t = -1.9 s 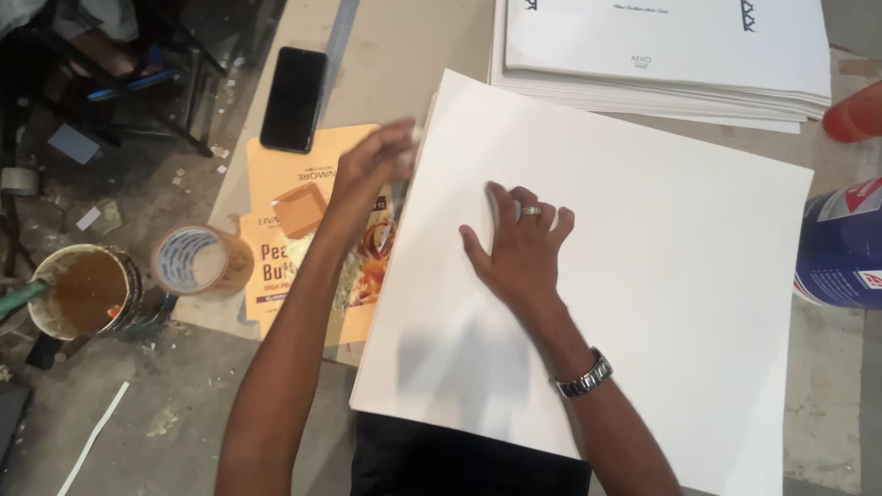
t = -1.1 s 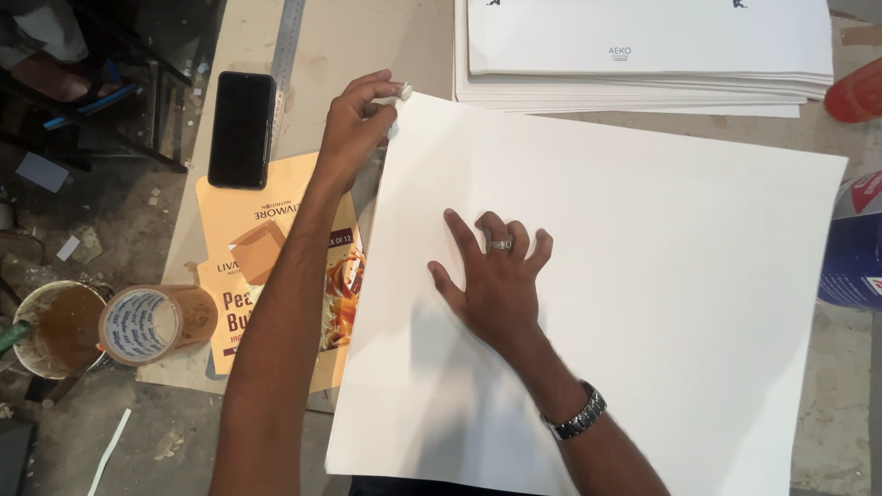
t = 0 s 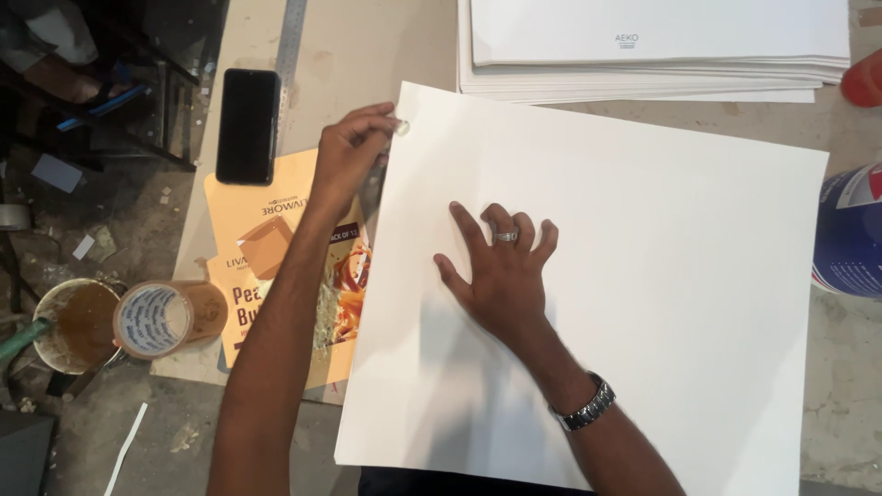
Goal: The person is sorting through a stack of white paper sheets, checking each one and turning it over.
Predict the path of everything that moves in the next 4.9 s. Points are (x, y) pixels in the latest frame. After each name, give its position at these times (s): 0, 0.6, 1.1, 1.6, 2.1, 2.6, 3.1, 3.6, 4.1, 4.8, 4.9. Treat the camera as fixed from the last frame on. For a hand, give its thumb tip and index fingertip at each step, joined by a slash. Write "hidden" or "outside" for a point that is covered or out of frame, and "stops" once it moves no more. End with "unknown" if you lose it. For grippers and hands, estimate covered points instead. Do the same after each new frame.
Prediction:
large white paper sheet: (586, 306) (585, 311) (574, 315) (567, 318) (566, 315) (591, 314) (585, 312) (585, 327) (568, 332) (552, 359) (555, 353)
left hand: (384, 134)/(398, 128) (362, 271)/(379, 256) (339, 418)/(352, 411) (329, 425)/(348, 414) (310, 396)/(330, 381) (376, 121)/(396, 86) (379, 134)/(397, 120) (359, 336)/(367, 326) (323, 482)/(332, 481) outside/(434, 433) (433, 488)/(434, 415)
right hand: (439, 260)/(458, 208) (439, 263)/(458, 210) (445, 268)/(464, 219) (449, 266)/(469, 221) (442, 262)/(461, 214) (431, 269)/(450, 214) (434, 276)/(451, 218) (436, 277)/(456, 221) (435, 281)/(454, 227) (447, 332)/(456, 280) (447, 370)/(458, 310)

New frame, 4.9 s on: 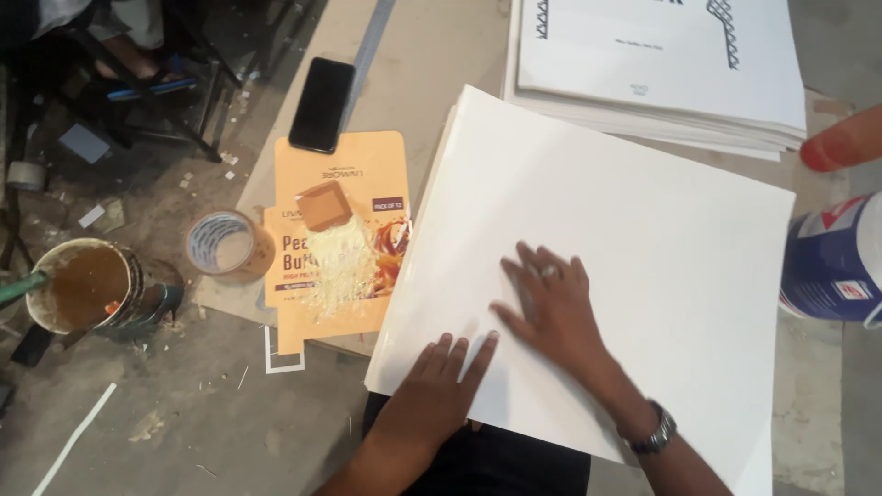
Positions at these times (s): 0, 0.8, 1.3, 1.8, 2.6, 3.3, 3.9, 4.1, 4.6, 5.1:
large white paper sheet: (595, 292) (596, 296) (701, 140) (687, 58) (715, 38) (707, 24) (707, 31) (705, 31) (696, 34) (680, 42)
large white paper sheet: hidden hidden (547, 350) (547, 350) (576, 283) (569, 317) (582, 296) (585, 292) stops
left hand: (471, 423)/(490, 339) (461, 414)/(480, 328) (514, 364)/(503, 303) (532, 297)/(513, 225) (486, 395)/(495, 356) (495, 449)/(492, 416) (541, 400)/(519, 322) (546, 384)/(516, 305) (549, 367)/(518, 289) (552, 362)/(521, 293)
right hand: (497, 311)/(509, 262) (508, 435)/(504, 346) (593, 194)/(589, 162) (611, 74)/(617, 91) (598, 76)/(611, 66) (583, 80)/(589, 79) (582, 79)/(592, 84) (580, 80)/(593, 79) (576, 84)/(582, 91) (572, 85)/(579, 89)

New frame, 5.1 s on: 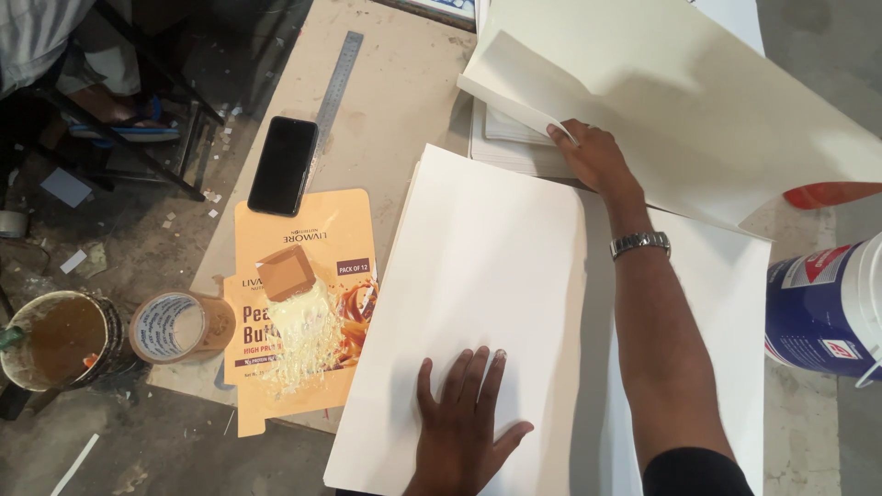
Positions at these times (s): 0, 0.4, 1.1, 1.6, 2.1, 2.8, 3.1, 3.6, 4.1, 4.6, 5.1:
large white paper sheet: (661, 90) (683, 86) (670, 75) hidden hidden hidden hidden hidden hidden hidden hidden
large white paper sheet: (562, 351) (563, 349) (569, 347) (572, 347) (581, 355) (585, 363) (590, 366) (617, 363) (611, 330) stops
left hand: (528, 429)/(496, 357) (529, 426)/(497, 355) (529, 424)/(500, 354) (523, 422)/(499, 354) (395, 480)/(381, 386) (394, 475)/(378, 387) (391, 477)/(373, 393) (390, 475)/(366, 395) (344, 339)/(315, 303) (347, 314)/(323, 289) (313, 324)/(335, 310)
right hand: (552, 130)/(561, 130) (546, 136)/(555, 134) (539, 154)/(556, 138) (530, 185)/(540, 175) (538, 184)/(542, 168) (535, 183)/(544, 169) (534, 186)/(546, 168) (490, 241)/(523, 209) (480, 249)/(521, 202) (473, 253)/(517, 202) (479, 254)/(494, 211)

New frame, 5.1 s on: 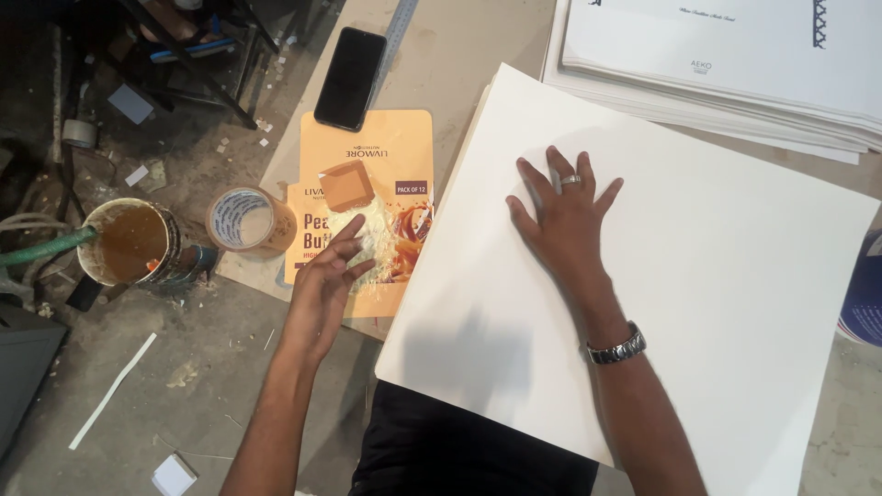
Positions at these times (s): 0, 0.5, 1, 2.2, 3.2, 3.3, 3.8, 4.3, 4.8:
large white paper sheet: (637, 289) (653, 289) (652, 287) (652, 296) (634, 299) (635, 301) (634, 298) (617, 305) (614, 307)
left hand: (340, 266)/(362, 253) (453, 147)/(462, 116) (482, 105)/(489, 82) (478, 102)/(490, 90) (468, 129)/(480, 123) (461, 142)/(476, 136) (428, 247)/(445, 242) (385, 390)/(397, 380) (379, 367)/(397, 360)
right hand: (508, 206)/(526, 161) (500, 210)/(531, 160) (495, 219)/(533, 160) (535, 196)/(579, 153) (558, 192)/(603, 155) (559, 192)/(603, 156) (559, 194)/(604, 158) (565, 199)/(611, 166) (569, 199)/(617, 166)

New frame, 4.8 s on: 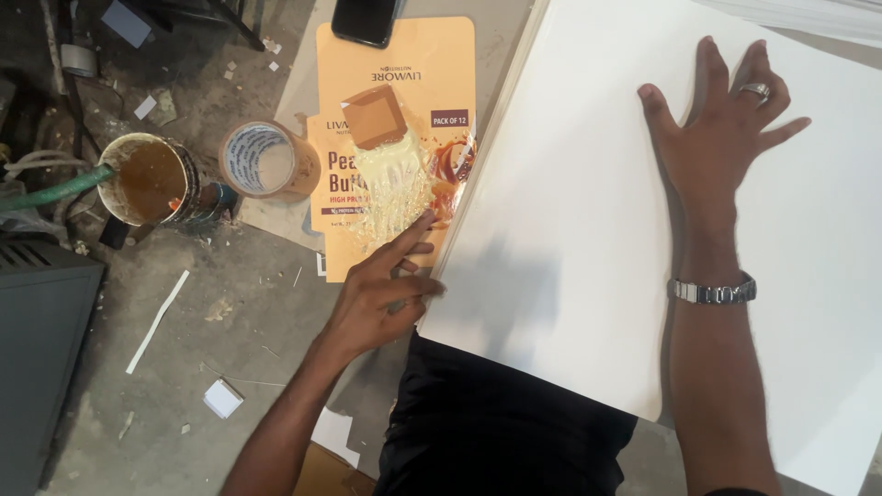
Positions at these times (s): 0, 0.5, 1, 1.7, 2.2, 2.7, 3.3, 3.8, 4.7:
large white paper sheet: (682, 227) (678, 226) (692, 216) (707, 216) (706, 215) (706, 210) (681, 226) (703, 232) (769, 196)
left hand: (419, 298)/(438, 290) (409, 306)/(440, 283) (458, 155)/(486, 107) outside outside (475, 115)/(495, 107) (408, 355)/(419, 353) (467, 387)/(488, 342) outside
right hand: (640, 97)/(707, 49) (639, 93)/(709, 48) (635, 81)/(697, 38) (627, 85)/(685, 34) (626, 82)/(685, 33) (631, 82)/(689, 33) (648, 89)/(712, 44) (649, 97)/(683, 68) (641, 341)/(625, 272)

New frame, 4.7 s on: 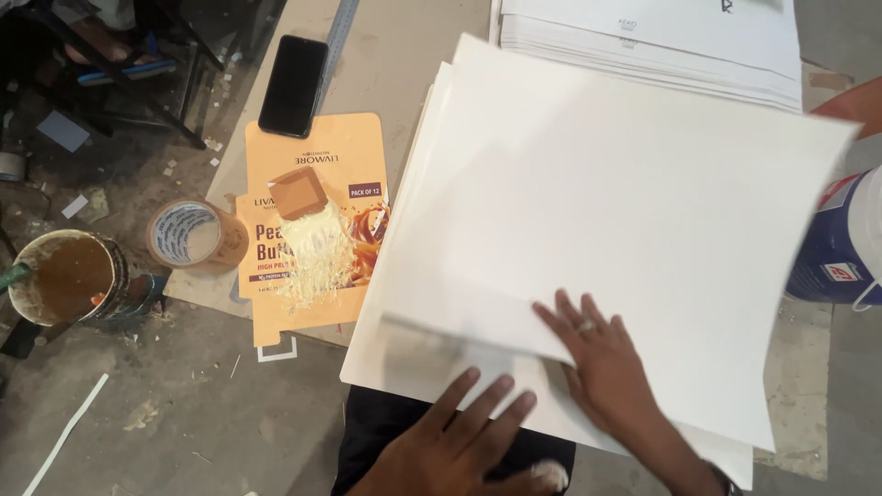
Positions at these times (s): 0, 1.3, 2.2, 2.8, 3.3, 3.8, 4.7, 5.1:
large white paper sheet: (620, 234) (564, 258) (621, 195) (687, 38) (642, 7) outside outside outside
left hand: (522, 484)/(563, 456) (409, 136)/(418, 51) (237, 146)/(209, 89) (474, 295)/(432, 240) (478, 304)/(444, 250) stops
right hand: (555, 361)/(534, 302) (535, 362)/(550, 308) (593, 300)/(592, 266) (616, 84)/(627, 76) (576, 98)/(614, 41) (592, 48)/(599, 60) (597, 34)/(609, 48) (599, 23)/(627, 43)

